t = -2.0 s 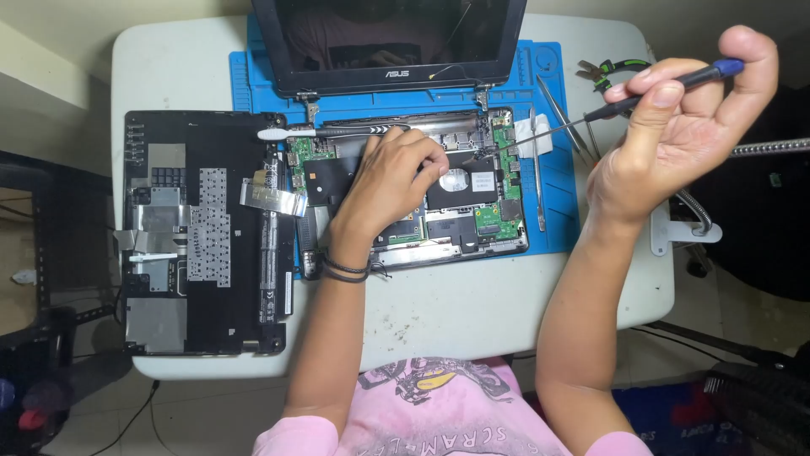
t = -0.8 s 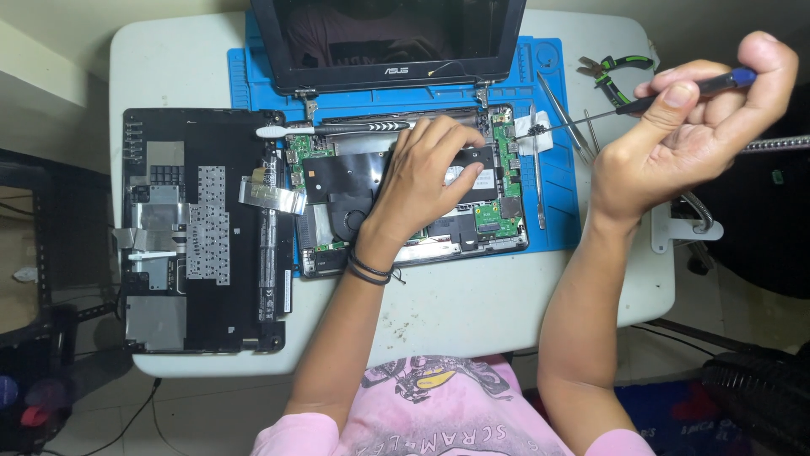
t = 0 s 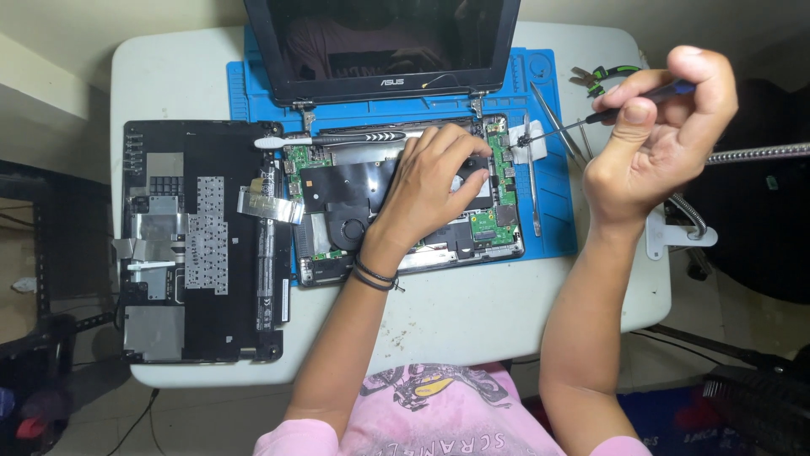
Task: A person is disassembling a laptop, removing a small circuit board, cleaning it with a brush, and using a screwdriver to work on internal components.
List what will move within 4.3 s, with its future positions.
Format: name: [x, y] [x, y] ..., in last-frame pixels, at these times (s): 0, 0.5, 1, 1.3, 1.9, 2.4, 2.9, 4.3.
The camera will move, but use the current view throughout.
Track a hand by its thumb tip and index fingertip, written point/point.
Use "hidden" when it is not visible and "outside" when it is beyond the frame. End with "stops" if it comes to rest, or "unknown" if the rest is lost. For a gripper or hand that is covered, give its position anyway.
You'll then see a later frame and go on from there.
black precision screwdriver with blue cap: [607, 115] [614, 123] [614, 123] [614, 120] [608, 121] [605, 119] [599, 80] [612, 70]
left hand: [482, 174]/[485, 158] [507, 158]/[513, 143] [501, 156]/[508, 143] [493, 158]/[503, 147] [493, 157]/[502, 146] [490, 156]/[500, 145] [559, 107]/[581, 79] [488, 147]/[500, 132]
right hand: [648, 91]/[672, 61] [646, 101]/[672, 76] [652, 101]/[678, 77] [658, 100]/[682, 80] [649, 98]/[672, 77] [646, 97]/[666, 73] [629, 47]/[645, 17] [643, 30]/outside

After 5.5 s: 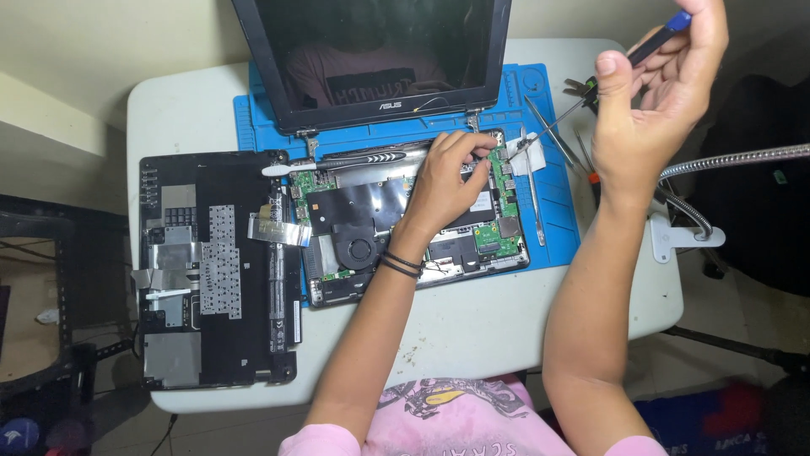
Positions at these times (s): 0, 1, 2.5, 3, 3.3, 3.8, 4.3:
black precision screwdriver with blue cap: [604, 85] [598, 80] [640, 90] [601, 94] [603, 94] [597, 92] [583, 79]
left hand: [485, 164]/[496, 147] [487, 164]/[495, 149] [471, 143]/[479, 133] [500, 153]/[496, 139] [499, 157]/[492, 135] [472, 156]/[487, 142] [477, 159]/[489, 144]
right hand: [608, 44]/outside [617, 44]/outside [704, 47]/[780, 10] [647, 56]/[709, 11] [652, 56]/[716, 16] [639, 63]/[691, 21] [596, 42]/[651, 1]

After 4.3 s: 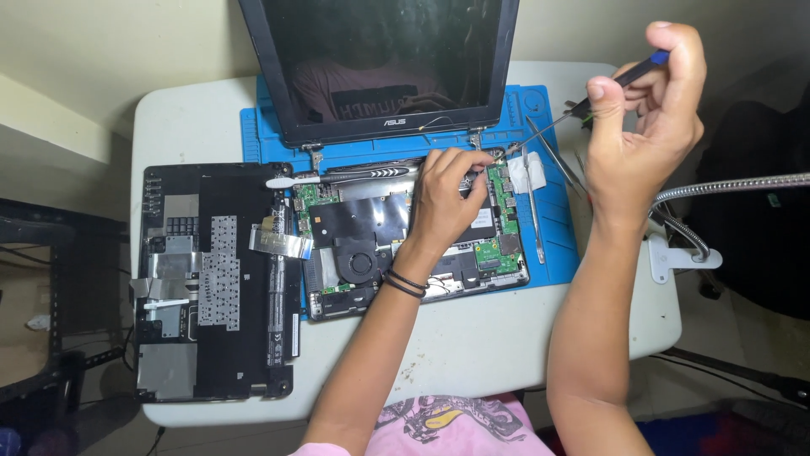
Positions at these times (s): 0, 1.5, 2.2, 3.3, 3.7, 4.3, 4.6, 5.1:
black precision screwdriver with blue cap: [586, 105] [587, 91] [589, 87] [596, 89] [592, 94] [605, 92] [615, 95] [589, 117]
left hand: [479, 177]/[491, 163] [482, 179]/[490, 166] [483, 178]/[489, 166] [482, 180]/[489, 167] [482, 180]/[488, 167] [482, 180]/[489, 166] [486, 175]/[489, 162] [455, 180]/[460, 173]
right hand: [598, 70]/[651, 34] [605, 69]/[653, 7] [615, 65]/outside [623, 74]/[656, 17] [603, 71]/[657, 18] [631, 56]/[677, 17] [645, 55]/[700, 18] [626, 78]/[680, 41]

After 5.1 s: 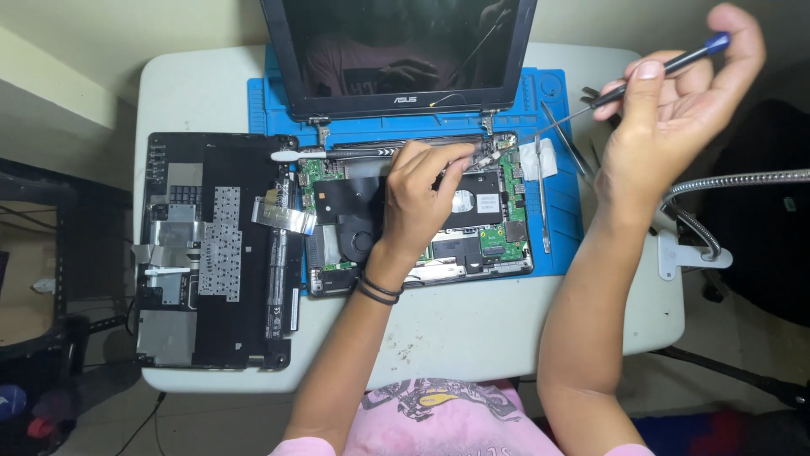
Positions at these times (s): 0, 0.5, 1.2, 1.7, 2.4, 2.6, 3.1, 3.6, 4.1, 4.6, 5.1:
black precision screwdriver with blue cap: [610, 98] [488, 139] [439, 193] [439, 196] [429, 199] [429, 199] [429, 199] [429, 199] [429, 199] hidden hidden
small green L-shaped circuit board: [513, 208] [513, 208] [513, 208] [513, 208] [513, 208] [513, 208] [509, 213] [513, 211] [492, 166] [440, 160] [397, 166]
left hand: [464, 159]/[470, 152] [417, 213]/[414, 189] [364, 205]/[382, 194] [368, 203]/[385, 197] [447, 235]/[455, 217] [464, 250]/[468, 232] [467, 259]/[469, 236] [467, 260]/[467, 235] [456, 253]/[426, 185] [408, 233]/[361, 159] [371, 221]/[342, 162]
right hand: [653, 57]/[715, 18] [510, 106]/[540, 81] [486, 190]/[496, 183] [488, 197]/[497, 186] [509, 168]/[522, 145] [502, 164]/[510, 144] [497, 157]/[513, 142] [519, 144]/[531, 133] [548, 128]/[560, 119] [513, 145]/[527, 129] [471, 164]/[489, 137]

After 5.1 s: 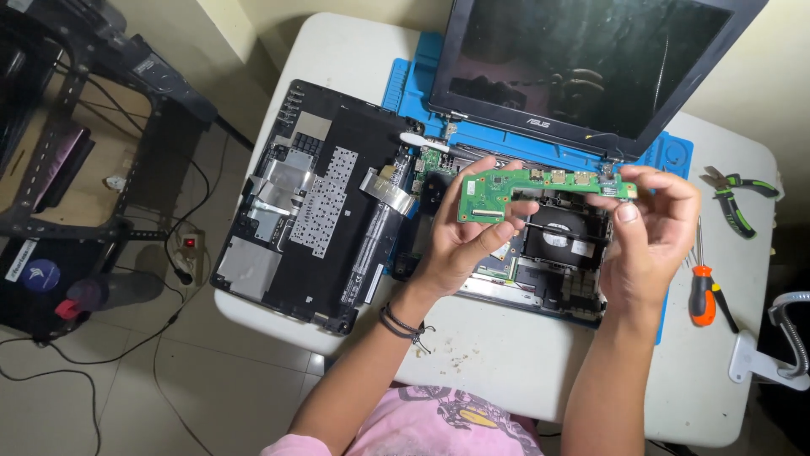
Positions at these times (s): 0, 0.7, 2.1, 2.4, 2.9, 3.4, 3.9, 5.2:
small green L-shaped circuit board: [534, 184] [524, 207] [563, 200] [562, 196] [552, 192] [559, 189] [572, 211] [549, 196]
left hand: [508, 228]/[494, 163] [525, 247]/[512, 180] [531, 241]/[513, 173] [531, 234]/[513, 170] [530, 234]/[511, 168] [525, 234]/[505, 174] [544, 258]/[534, 182] [417, 225]/[436, 204]
right hand: [625, 206]/[649, 186] [512, 238]/[527, 234] [600, 215]/[597, 208] [618, 224]/[612, 216] [612, 224]/[602, 217] [469, 220]/[461, 201] [572, 231]/[571, 204] [471, 179]/[473, 158]

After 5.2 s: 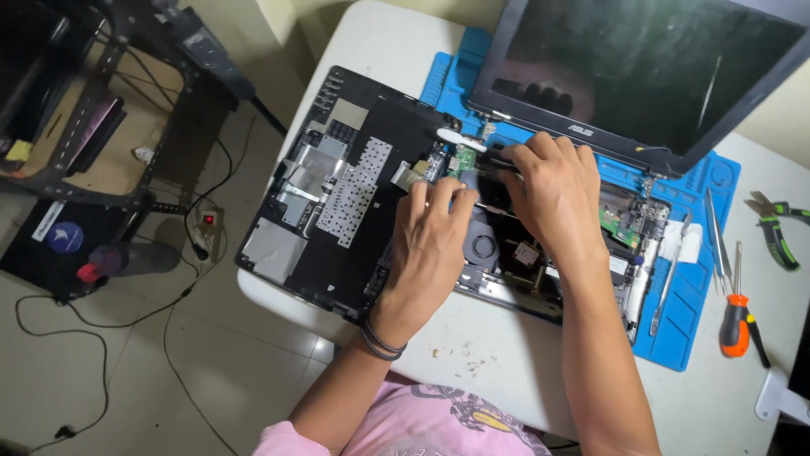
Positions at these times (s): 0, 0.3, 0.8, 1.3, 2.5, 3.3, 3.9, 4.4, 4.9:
white and black toothbrush: [496, 152] [494, 151] [512, 147] [610, 161] [611, 213] [643, 193] [593, 208] [628, 214] [613, 215]
silver ribbon cable with blue tip: [415, 185] [411, 177] [432, 166] [551, 187] [531, 207] [557, 217] [534, 206] [525, 189] [537, 204]
left hand: [448, 222]/[471, 203] [429, 216]/[453, 205] [438, 211]/[449, 210] [542, 215]/[564, 192] [553, 196]/[555, 190] [579, 230]/[591, 197] [563, 200]/[560, 190] [544, 189]/[539, 178] [562, 197]/[552, 182]
right hand: [505, 180]/[511, 159] [506, 168]/[511, 152] [515, 151]/[511, 138] [588, 184]/[602, 168] [619, 220]/[615, 203] [588, 210]/[594, 192] [595, 209]/[596, 203] [629, 216]/[635, 216] [616, 213]/[617, 213]

